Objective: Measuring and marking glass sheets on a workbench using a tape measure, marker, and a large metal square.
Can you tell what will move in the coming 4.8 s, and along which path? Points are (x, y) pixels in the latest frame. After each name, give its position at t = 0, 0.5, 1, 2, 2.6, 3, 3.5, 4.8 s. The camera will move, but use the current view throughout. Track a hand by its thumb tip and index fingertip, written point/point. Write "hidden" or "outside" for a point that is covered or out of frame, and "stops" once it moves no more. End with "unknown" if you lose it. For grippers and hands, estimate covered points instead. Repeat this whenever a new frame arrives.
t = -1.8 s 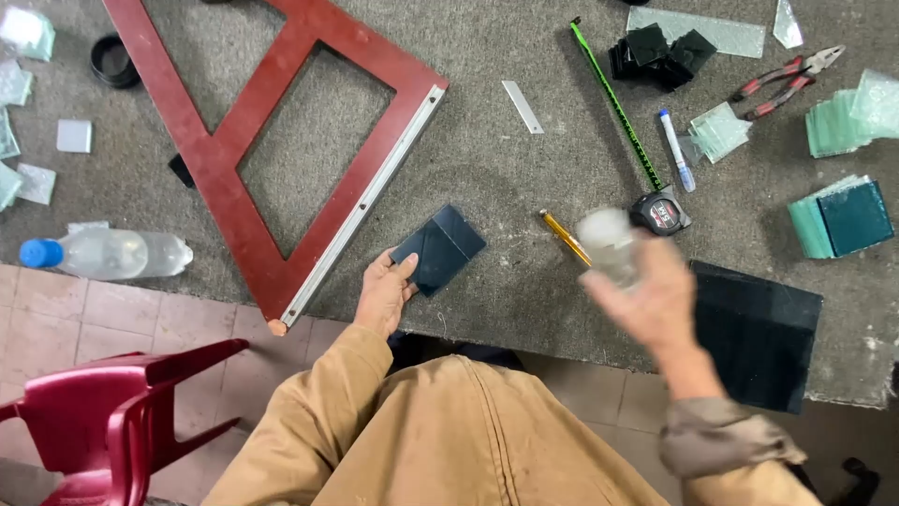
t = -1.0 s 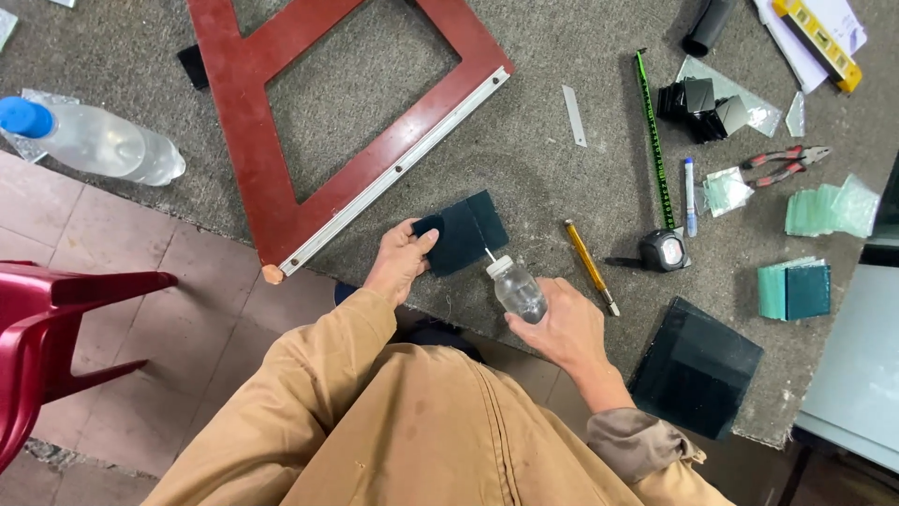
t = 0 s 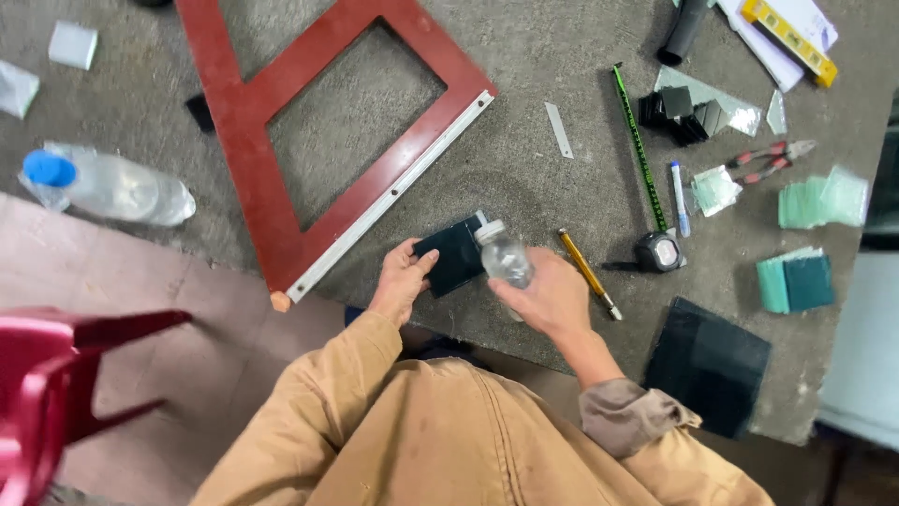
small dark glass piece: (452, 256) (443, 261) (492, 270) (466, 292) (459, 281) (460, 275) (455, 277) (495, 196)
small clear oil bottle with nozzle: (504, 257) (619, 183) (614, 198) stops
left hand: (436, 251)/(436, 246) (418, 250)/(424, 243) (464, 238)/(442, 228) (458, 246)/(456, 254) (456, 276)/(436, 260) (453, 270)/(437, 260) (445, 271)/(433, 268) (468, 201)/(477, 185)
right hand: (489, 278)/(516, 268) (594, 188)/(634, 182) (563, 253)/(556, 288) (484, 307)/(481, 292) (482, 293)/(492, 317) (478, 286)/(490, 308) (473, 291)/(487, 309) (510, 463)/(511, 461)

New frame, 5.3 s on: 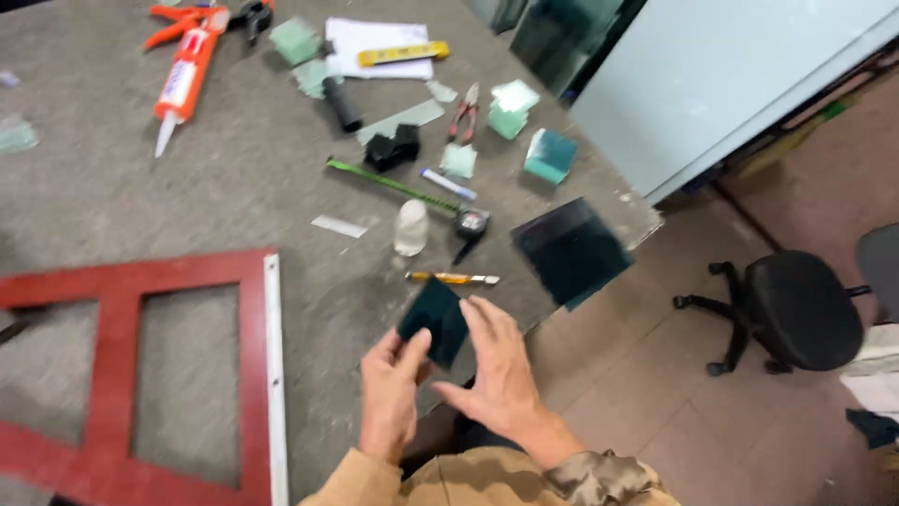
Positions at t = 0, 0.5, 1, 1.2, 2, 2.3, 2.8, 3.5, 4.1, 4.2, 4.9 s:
small dark glass piece: (434, 322) (542, 240) (554, 143) (550, 148) (544, 149) (545, 143) (544, 146) (555, 148) stops
left hand: (427, 333)/(428, 322) (538, 265)/(516, 249) (485, 296)/(467, 291) (486, 293)/(466, 291) (488, 294)/(465, 289) (489, 295)/(468, 291) (491, 296)/(470, 291) (431, 323)/(419, 325) (468, 349)/(458, 345) (469, 349)/(459, 344) (556, 267)/(533, 288)
right hand: (434, 383)/(464, 302) (539, 269)/(554, 216) (561, 161)/(568, 124) (555, 168)/(562, 130) (542, 173)/(549, 125) (546, 172)/(543, 114) (540, 170)/(538, 118) (581, 235)/(604, 217) (602, 214)/(611, 216) (600, 214)/(608, 218) (586, 248)/(606, 232)

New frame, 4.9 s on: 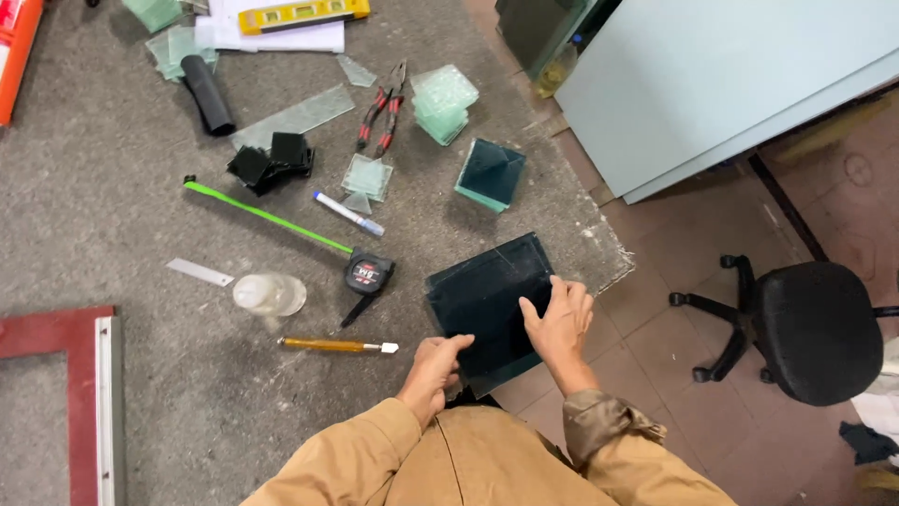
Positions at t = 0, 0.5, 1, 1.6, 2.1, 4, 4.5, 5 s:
large dark glass sheet: (494, 315) (487, 323) (247, 450) (224, 456) (255, 438) stops
dark grey cloth: hidden outside outside outside outside hidden outside (172, 478)
yellow glass cutter: (337, 344) (337, 344) (337, 344) (369, 338) (382, 340) stops
left hand: (472, 336)/(452, 346) (445, 343)/(433, 336) (175, 493)/(181, 485) (208, 488)/(148, 482) (258, 499)/outside unknown
right hand: (522, 303)/(553, 281) (519, 310)/(551, 284) (357, 395)/(353, 372) (387, 354)/(392, 339) (300, 174)/(334, 196) unknown

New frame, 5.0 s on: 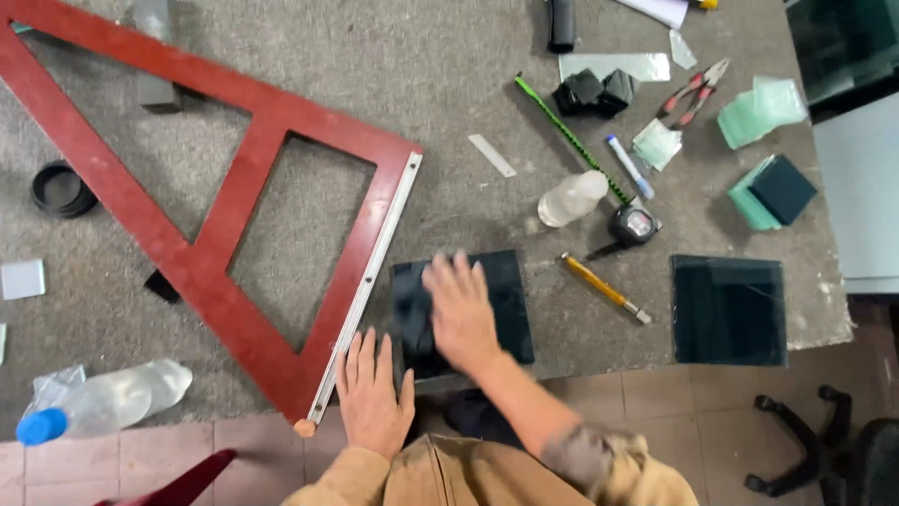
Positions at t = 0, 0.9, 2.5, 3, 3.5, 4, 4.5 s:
large dark glass sheet: (462, 313) (462, 313) (826, 332) (855, 332) (635, 270) (490, 302) (483, 301)
dark grey cloth: (428, 312) (482, 348) hidden hidden hidden (847, 228) (847, 228)
left hand: (409, 370)/(387, 336) (390, 405)/(376, 360) (782, 298)/(739, 277) (826, 311)/(794, 310) (596, 250)/(598, 253) (441, 275)/(434, 288) (429, 285)/(425, 297)
right hand: (438, 307)/(424, 273) (505, 359)/(498, 321) outside unknown

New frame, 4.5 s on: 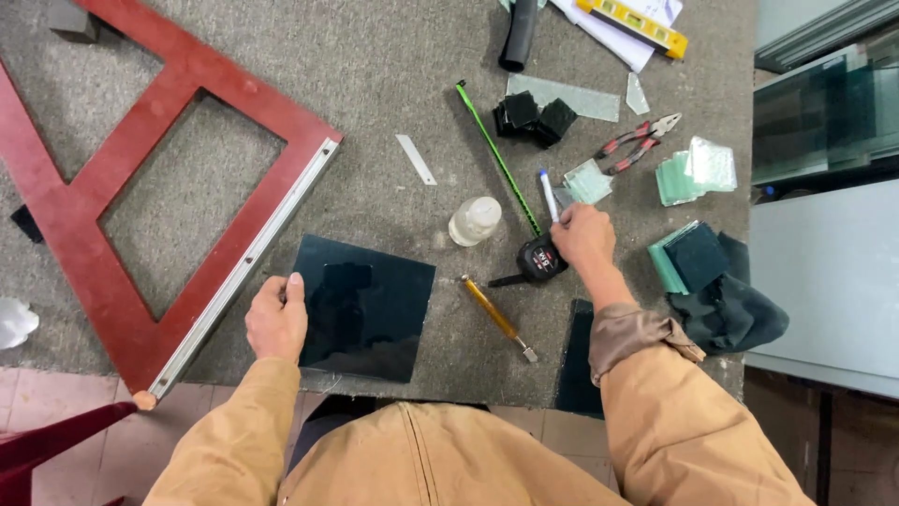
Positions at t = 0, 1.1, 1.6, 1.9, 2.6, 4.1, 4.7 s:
white and blue marker: (549, 198) (457, 305) (485, 317) (499, 330) (475, 374) (674, 302) (514, 324)
clear marker cap: hidden (474, 341) (541, 346) (534, 334) (498, 379) (675, 335) (532, 341)
black tape measure with green tape: (541, 257) (541, 257) (541, 257) (541, 257) hidden (639, 313) (505, 340)
left hand: (298, 279)/(298, 290) (376, 327)/(372, 316) (477, 324)/(471, 317) (486, 329)/(479, 329) (446, 371)/(454, 378) (309, 343)/(286, 350) (301, 312)/(284, 306)
right hand: (555, 229)/(562, 226) (478, 328)/(478, 321) (536, 348)/(538, 332) (529, 338)/(526, 324) (493, 379)/(493, 377) (630, 320)/(656, 297) (488, 361)/(508, 333)

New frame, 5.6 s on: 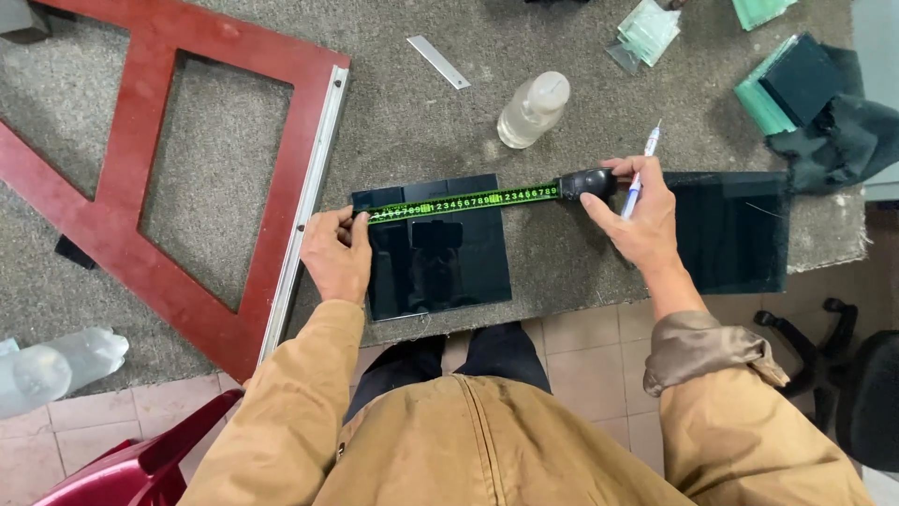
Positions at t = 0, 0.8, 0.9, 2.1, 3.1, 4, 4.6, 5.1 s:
white and blue marker: (641, 173) (474, 272) (467, 263) (445, 259) (515, 254) (514, 253) (591, 204) (599, 274)
clear marker cap: (629, 205) (507, 305) (499, 294) (470, 290) (539, 288) (537, 285) (563, 236) (573, 306)
black tape measure with green tape: (587, 184) (583, 182) (583, 182) (583, 182) (583, 182) (583, 182) (580, 183) (591, 255)
left hand: (365, 214)/(353, 214) (388, 214)/(352, 214) (388, 212)/(352, 213) (386, 213)/(350, 212) (389, 213)/(353, 211) (390, 212)/(353, 211) (361, 215)/(362, 211) (375, 283)/(370, 286)
right hand: (584, 198)/(620, 175) (443, 245)/(449, 244) (435, 236)/(441, 231) (421, 226)/(420, 228) (490, 222)/(489, 222) (491, 219)/(489, 219) (550, 189)/(592, 165) (565, 262)/(601, 235)

